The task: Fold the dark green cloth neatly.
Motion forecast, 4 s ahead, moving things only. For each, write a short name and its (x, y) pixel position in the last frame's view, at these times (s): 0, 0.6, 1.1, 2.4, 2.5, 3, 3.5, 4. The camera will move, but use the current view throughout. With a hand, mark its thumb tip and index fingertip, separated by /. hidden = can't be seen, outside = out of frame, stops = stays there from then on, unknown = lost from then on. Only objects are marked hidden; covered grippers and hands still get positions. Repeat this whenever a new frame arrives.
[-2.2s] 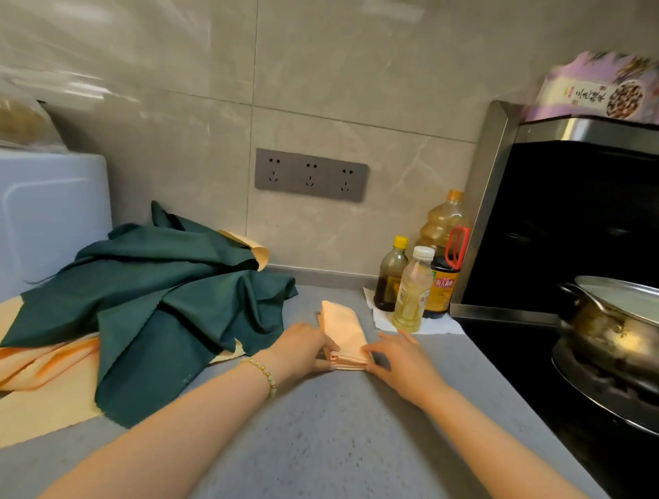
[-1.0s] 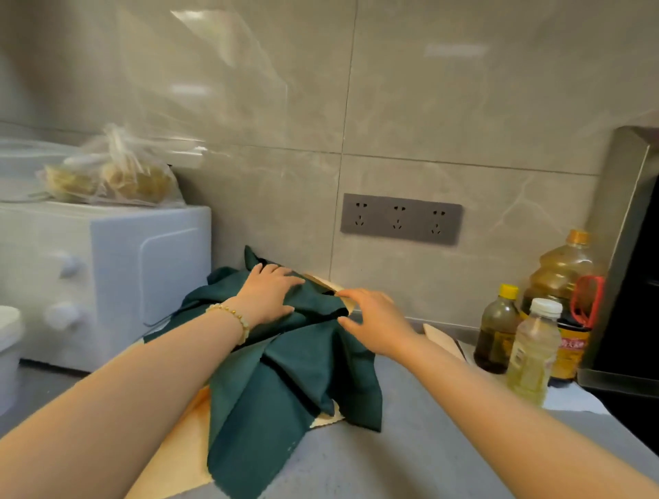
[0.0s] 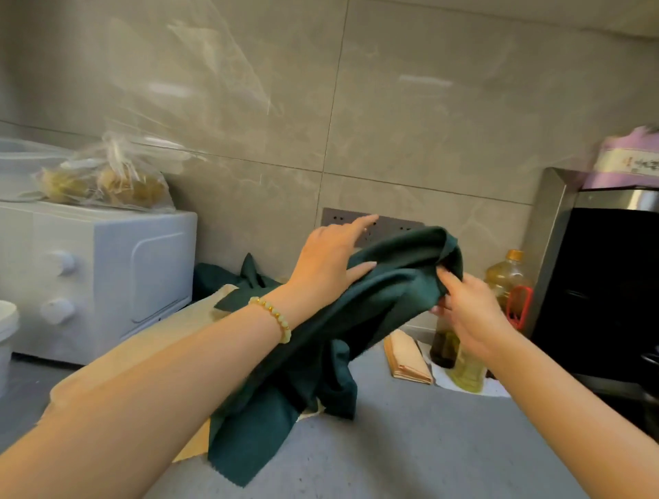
dark green cloth: (345, 314) (366, 448) (369, 400) (453, 438) (457, 442) (455, 436) (456, 448) outside
left hand: (376, 260)/(375, 216) (312, 397)/(341, 358) (345, 303)/(357, 287) (353, 432)/(330, 365) (363, 460)/(342, 382) outside/(406, 402) (359, 442)/(404, 412) outside
right hand: (437, 264)/(427, 265) (433, 455)/(422, 397) (470, 344)/(467, 345) outside outside (477, 436)/(476, 452) outside outside

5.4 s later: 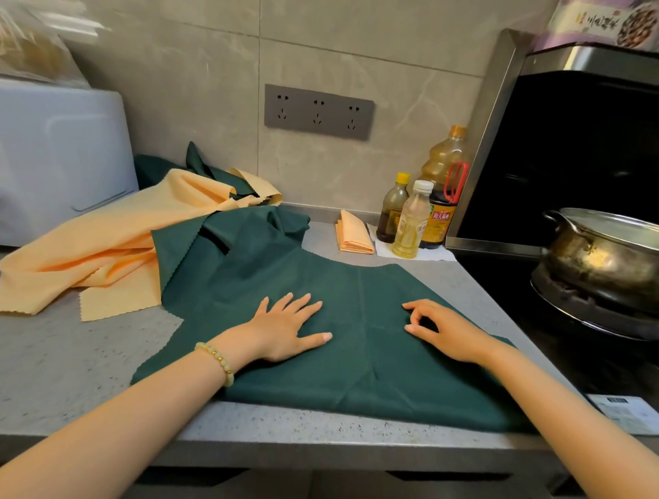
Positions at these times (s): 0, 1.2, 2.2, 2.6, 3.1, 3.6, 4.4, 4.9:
dark green cloth: (345, 334) (307, 337) (330, 328) (339, 330) (342, 332) (355, 331) (358, 336) (366, 354)
left hand: (329, 334)/(321, 299) (335, 278)/(316, 252) (381, 325)/(380, 313) (382, 328)/(380, 317) (387, 352)/(376, 311) (354, 295)/(351, 274) (352, 250)/(350, 247) (318, 378)/(332, 373)
right hand: (404, 327)/(413, 333) (378, 345)/(374, 345) (420, 309)/(416, 299) (473, 304)/(470, 302) (401, 330)/(394, 309) (387, 312)/(375, 296) (386, 311)/(384, 279) (444, 397)/(417, 365)

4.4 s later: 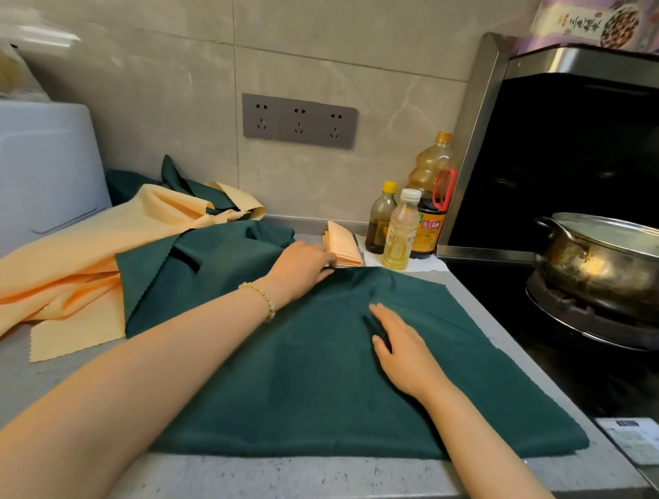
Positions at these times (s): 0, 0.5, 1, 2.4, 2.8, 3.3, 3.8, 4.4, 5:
dark green cloth: (345, 360) (352, 386) (343, 390) (342, 399) (345, 395) (349, 392) (343, 389) (340, 391) (363, 381)
left hand: (336, 266)/(335, 262) (299, 417)/(314, 412) (310, 427)/(315, 422) (325, 439)/(338, 427) (330, 444)/(340, 433) (337, 357)/(334, 327) (330, 364)/(325, 328) (345, 374)/(325, 330) (363, 365)/(343, 327)
right hand: (375, 333)/(372, 297) (440, 430)/(409, 396) (520, 431)/(493, 396) (372, 449)/(361, 433) (379, 450)/(368, 441) (373, 456)/(369, 460) (339, 355)/(340, 325) (453, 363)/(458, 335) (391, 333)/(388, 308)

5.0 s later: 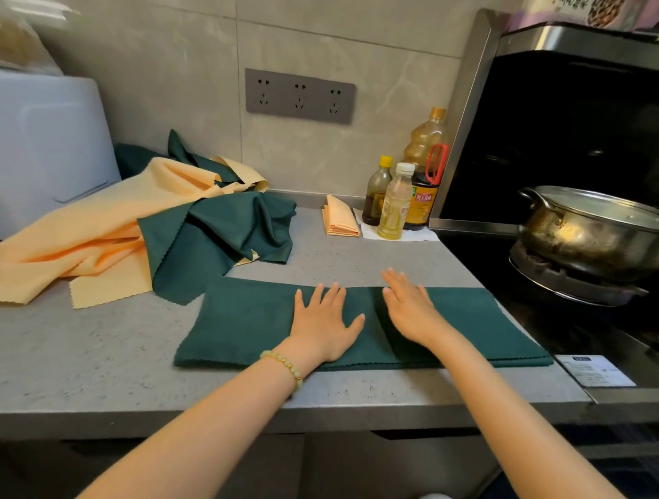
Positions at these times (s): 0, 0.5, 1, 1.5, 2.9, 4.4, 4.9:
dark green cloth: (360, 327) (368, 325) (371, 323) (373, 324) (346, 317) (366, 313) (367, 311)
left hand: (361, 313)/(343, 283) (316, 302)/(310, 278) (271, 299)/(265, 274) (275, 289)/(272, 270) (283, 329)/(305, 306) (328, 286)/(317, 310) (318, 294)/(310, 301)
right hand: (385, 287)/(383, 267) (360, 299)/(361, 278) (335, 314)/(334, 287) (298, 355)/(289, 346) (345, 375)/(321, 348) (406, 311)/(425, 326) (409, 308)/(425, 321)

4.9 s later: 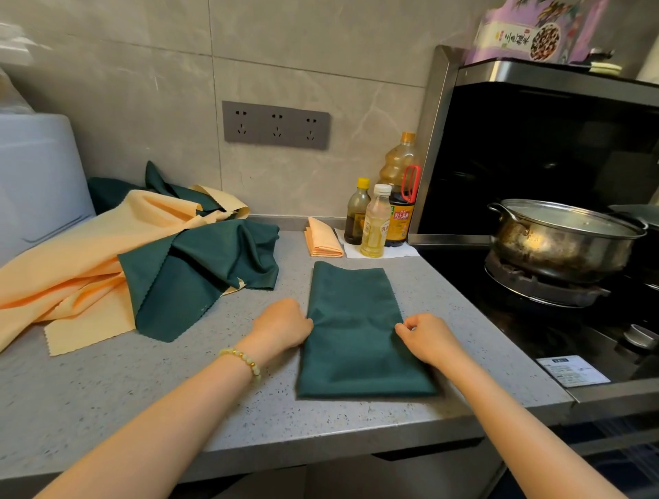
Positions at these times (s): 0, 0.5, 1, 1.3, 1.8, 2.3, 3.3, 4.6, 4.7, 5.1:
dark green cloth: (358, 331) (362, 330) (345, 326) (347, 333) (353, 338) (350, 337) (357, 308) (354, 311) (353, 317) (340, 341)
left hand: (309, 319)/(302, 326) (360, 348)/(354, 316) (358, 354)/(342, 315) (370, 387)/(352, 324) (341, 408)/(344, 341) (302, 402)/(324, 368) (327, 296)/(317, 305) (338, 275)/(331, 258) (342, 280)/(335, 264) (331, 315)/(319, 290)
right hand: (399, 325)/(415, 337) (397, 319)/(406, 322) (359, 346)/(357, 317) (374, 346)/(375, 315) (391, 371)/(376, 348) (401, 393)/(386, 365) (375, 301)/(380, 310) (362, 276)/(357, 264) (349, 286)/(344, 273) (339, 313)/(334, 293)

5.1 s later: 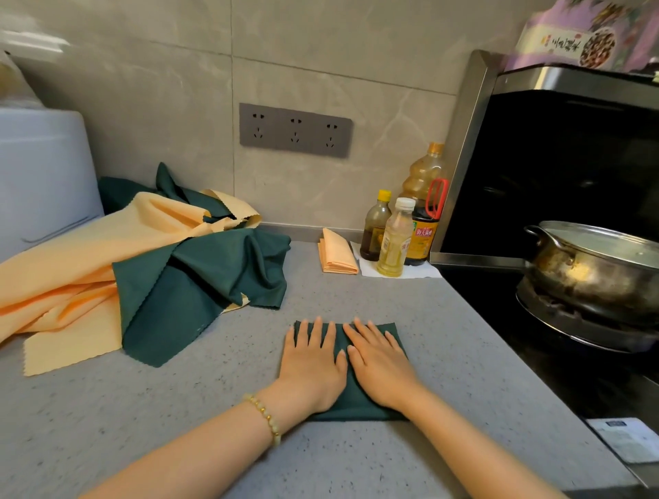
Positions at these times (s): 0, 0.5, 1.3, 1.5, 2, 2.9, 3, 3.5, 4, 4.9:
dark green cloth: (349, 376) (358, 377) (347, 375) (353, 348) (353, 351) (347, 354) (352, 355) (344, 368) (310, 300) (301, 243)
left hand: (340, 344)/(329, 314) (364, 374)/(339, 326) (293, 392)/(321, 363) (304, 354)/(303, 334) (332, 336)/(331, 314) (335, 347)/(331, 316) (334, 348)/(332, 317) (366, 392)/(337, 349) (316, 327)/(310, 301) (302, 257)/(300, 228)
right hand: (350, 343)/(346, 318) (377, 339)/(373, 317) (399, 397)/(378, 370) (394, 353)/(393, 354) (385, 344)/(399, 318) (362, 352)/(352, 324) (375, 354)/(365, 324) (368, 407)/(357, 371) (351, 326)/(346, 306) (318, 271)/(316, 247)

